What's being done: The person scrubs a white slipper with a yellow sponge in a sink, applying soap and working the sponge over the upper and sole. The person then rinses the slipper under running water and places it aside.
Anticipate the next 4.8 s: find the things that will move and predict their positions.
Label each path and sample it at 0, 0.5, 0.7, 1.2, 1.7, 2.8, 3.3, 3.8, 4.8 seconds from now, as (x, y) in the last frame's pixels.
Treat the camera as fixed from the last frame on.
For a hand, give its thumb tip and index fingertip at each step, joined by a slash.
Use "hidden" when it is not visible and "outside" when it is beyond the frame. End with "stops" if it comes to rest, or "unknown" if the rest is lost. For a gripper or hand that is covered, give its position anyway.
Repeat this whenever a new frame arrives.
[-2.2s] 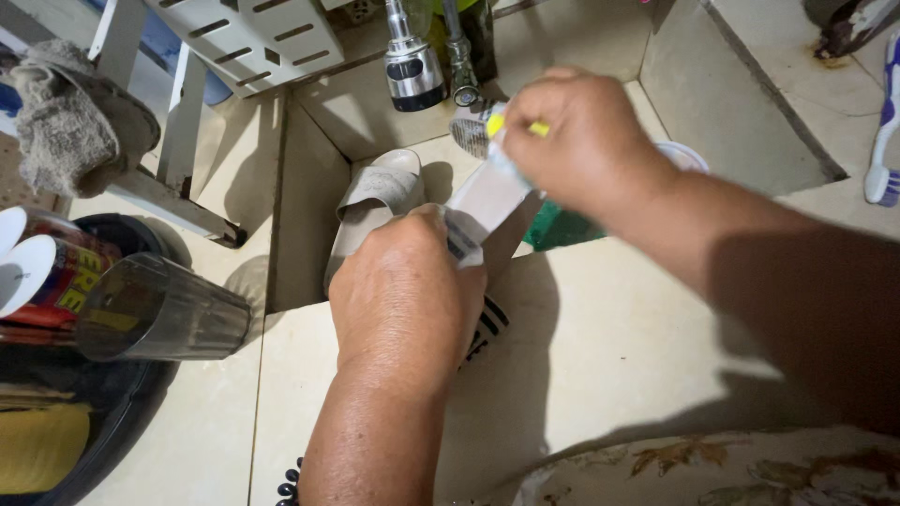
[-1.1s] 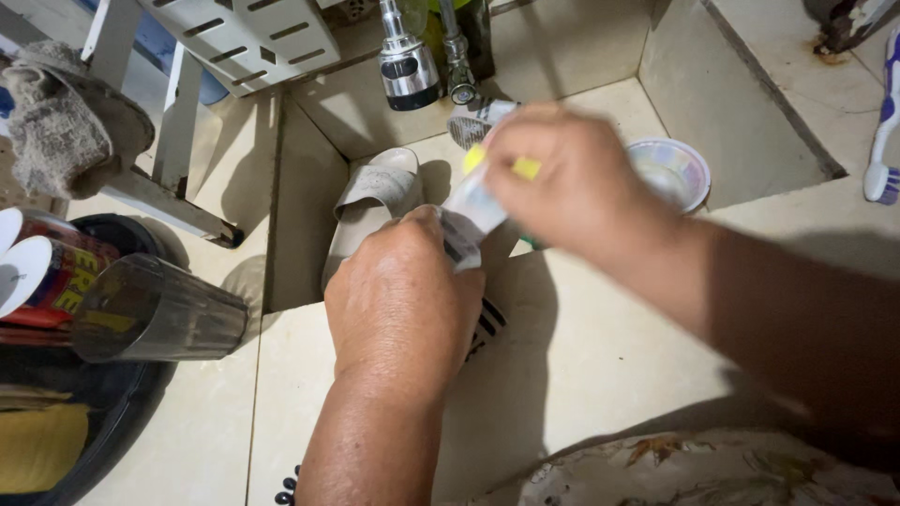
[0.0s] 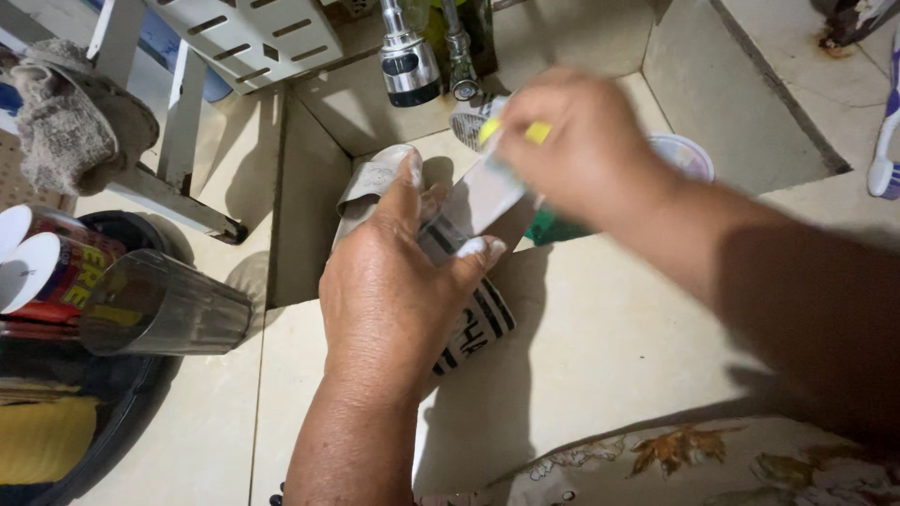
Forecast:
white slipper with black-striped strap: (458, 229) (454, 227) (455, 224) (456, 226) (453, 228) (460, 227) (503, 122) (535, 68) (490, 186)
yellow and green sponge: (506, 136) (492, 165) (523, 123) (517, 126) (483, 163) (545, 132) (643, 12) (589, 58) (495, 140)
left hand: (496, 258)/(402, 149) (484, 241)/(401, 154) (478, 245)/(403, 164) (483, 247)/(411, 170) (479, 252)/(404, 167) (481, 263)/(423, 173) (489, 168)/(447, 95) (516, 126)/(473, 52) (524, 172)/(488, 150)
right hand: (498, 141)/(501, 126) (491, 174)/(495, 169) (519, 117)/(516, 114) (514, 129)/(513, 127) (481, 169)/(486, 160) (539, 130)/(536, 132) outside unknown

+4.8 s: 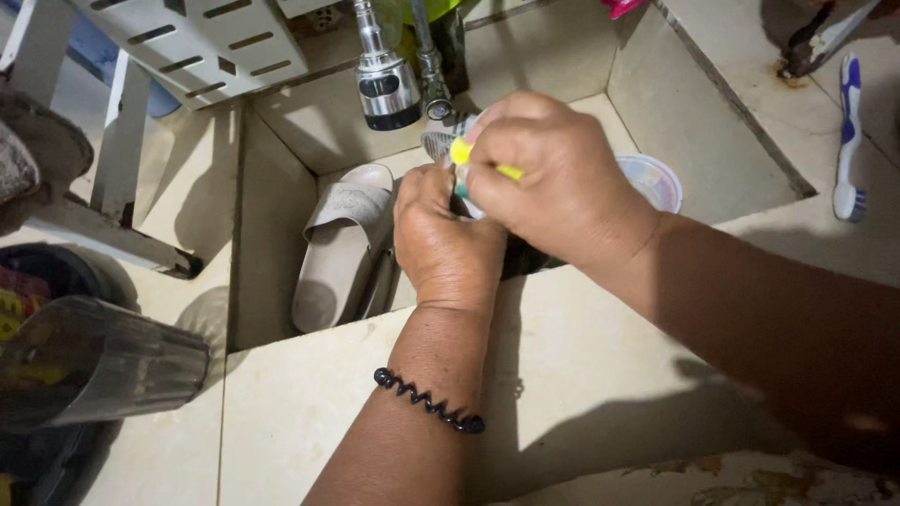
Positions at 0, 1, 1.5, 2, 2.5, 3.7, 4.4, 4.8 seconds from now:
white slipper with black-striped strap: (471, 208) (486, 202) (493, 200) (487, 216) (450, 239) (439, 257) (424, 276) (437, 255)
yellow and green sponge: (478, 163) (491, 142) (504, 141) (504, 167) (466, 212) (455, 206) (428, 224) (452, 197)
left hand: (505, 194)/(468, 171) (509, 210)/(471, 176) (509, 222)/(477, 180) (499, 238)/(463, 194) (465, 251)/(431, 211) (458, 279)/(399, 255) (442, 283)/(391, 267) (456, 275)/(390, 270)
right hand: (480, 167)/(481, 168) (484, 149)/(482, 144) (490, 137)/(493, 134) (487, 156)/(484, 152) (454, 200)/(451, 199) (443, 206)/(442, 205) (415, 232)/(409, 226) (437, 190)/(434, 184)

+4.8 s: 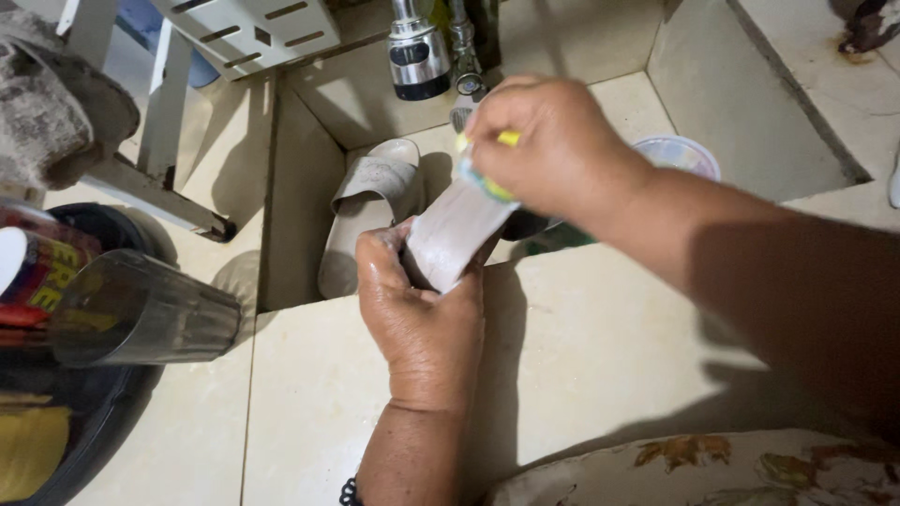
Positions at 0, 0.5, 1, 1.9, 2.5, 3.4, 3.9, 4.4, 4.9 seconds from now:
white slipper with black-striped strap: (467, 218) (471, 214) (469, 216) (489, 197) (490, 188) (482, 204) (493, 206) (499, 203) (502, 200)
yellow and green sponge: (484, 160) (485, 160) (482, 159) (525, 112) (581, 110) (565, 140) (524, 123) (501, 121) (506, 88)
left hand: (484, 239)/(420, 231) (484, 239)/(419, 232) (483, 240)/(420, 231) (481, 242)/(417, 233) (479, 246)/(411, 233) (486, 260)/(439, 180) (495, 231)/(451, 147) (493, 242)/(460, 190) (484, 241)/(412, 141)
right hand: (469, 153)/(466, 147) (470, 152)/(465, 143) (468, 155)/(468, 148) (506, 90)/(504, 80) (559, 75)/(568, 70) (538, 112)/(545, 87) (519, 162)/(501, 117) (506, 132)/(501, 119) (508, 105)/(501, 91)

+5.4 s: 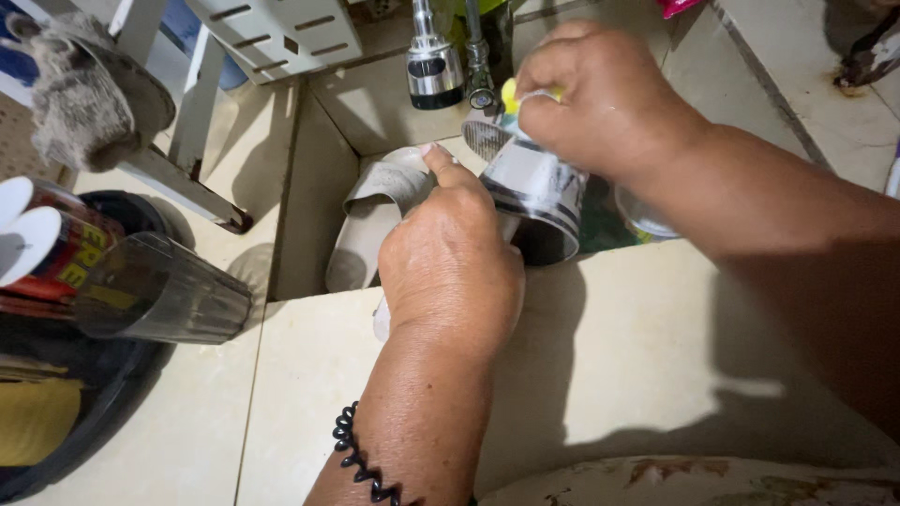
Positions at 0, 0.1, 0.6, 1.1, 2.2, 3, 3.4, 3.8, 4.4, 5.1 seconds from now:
white slipper with black-striped strap: (506, 211) (506, 213) (507, 222) (503, 218) (483, 235) (497, 228) (499, 227) stops
yellow and green sponge: (520, 101) (505, 133) (499, 158) (507, 152) (446, 172) (470, 154) (489, 173) (513, 186) (533, 163) (543, 142)
left hand: (487, 250)/(418, 148) (483, 241)/(413, 145) (476, 240)/(415, 149) (472, 247)/(416, 149) (481, 247)/(457, 225) (490, 249)/(469, 220) (488, 244)/(474, 205) (510, 243)/(476, 206) (503, 249)/(483, 206) (499, 241)/(481, 209)
right hand: (519, 115)/(512, 99) (514, 139)/(506, 125) (514, 155)/(502, 139) (528, 151)/(515, 141) (458, 159)/(448, 157) (481, 141)/(468, 134) (508, 157)/(487, 153) (529, 166)/(509, 164) (538, 145)/(519, 139) (569, 148)/(549, 147)

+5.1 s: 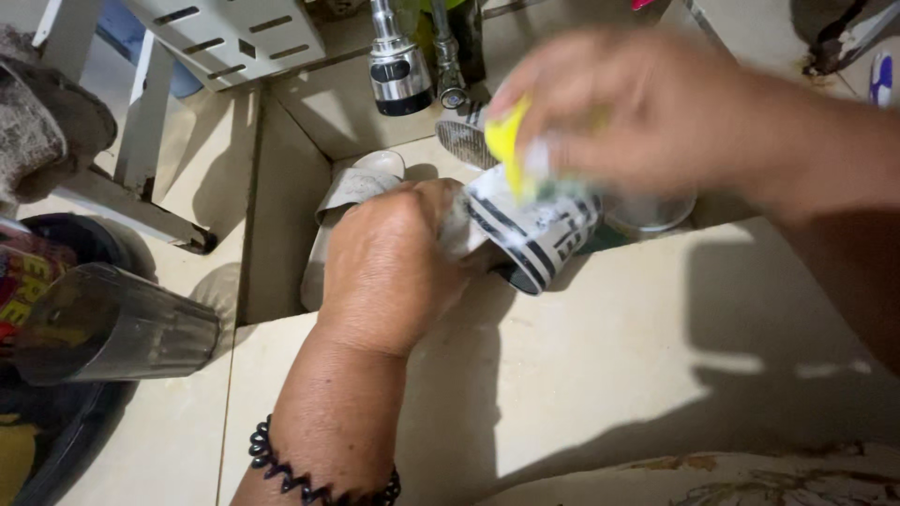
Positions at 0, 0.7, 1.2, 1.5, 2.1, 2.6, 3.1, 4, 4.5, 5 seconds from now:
white slipper with black-striped strap: (485, 229) (491, 229) (500, 221) (483, 219) (483, 217) (499, 211) (492, 212) (493, 225) (491, 230) (478, 229)
yellow and green sponge: (523, 148) (569, 124) (515, 113) (548, 170) (555, 152) (575, 97) (519, 95) (517, 107) (497, 115) (485, 123)
left hand: (481, 250)/(461, 217) (476, 257)/(471, 210) (499, 243)/(478, 202) (497, 244)/(458, 211) (508, 245)/(463, 212) (511, 242)/(466, 214) (500, 244)/(458, 212) (487, 252)/(444, 208) (498, 258)/(460, 204) (484, 258)/(456, 225)
right hand: (550, 154)/(530, 153) (557, 107)/(545, 103) (526, 93)/(510, 86) (567, 157)/(548, 161) (574, 123)/(555, 125) (559, 83)/(551, 76) (514, 82)/(504, 71) (543, 79)/(533, 79) (517, 88)/(511, 72) (490, 118)/(482, 104)

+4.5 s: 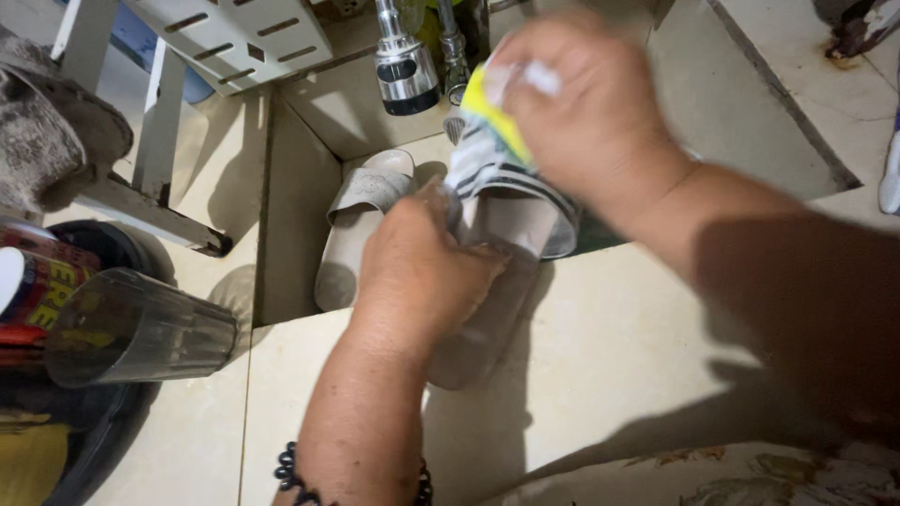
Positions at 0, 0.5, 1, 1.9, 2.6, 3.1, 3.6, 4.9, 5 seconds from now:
white slipper with black-striped strap: (495, 228) (482, 227) (474, 227) (501, 242) (477, 259) (487, 276) (485, 260) (487, 250) (477, 258)
yellow and green sponge: (495, 112) (483, 121) (531, 143) (477, 152) (476, 238) (454, 234) (466, 216) (558, 175) (555, 183)
left hand: (503, 256)/(463, 204) (489, 256)/(459, 225) (481, 255)/(470, 231) (499, 270)/(459, 239) (496, 269)/(462, 239) (506, 272)/(463, 237) (504, 268)/(467, 239) (486, 275)/(468, 252) (474, 285)/(459, 261)
right hand: (513, 84)/(507, 68) (489, 115)/(480, 102) (519, 118)/(517, 109) (481, 122)/(468, 104) (477, 214)/(457, 198) (457, 206)/(439, 187) (467, 197)/(454, 178) (544, 156)/(537, 142) (543, 162)/(532, 151)

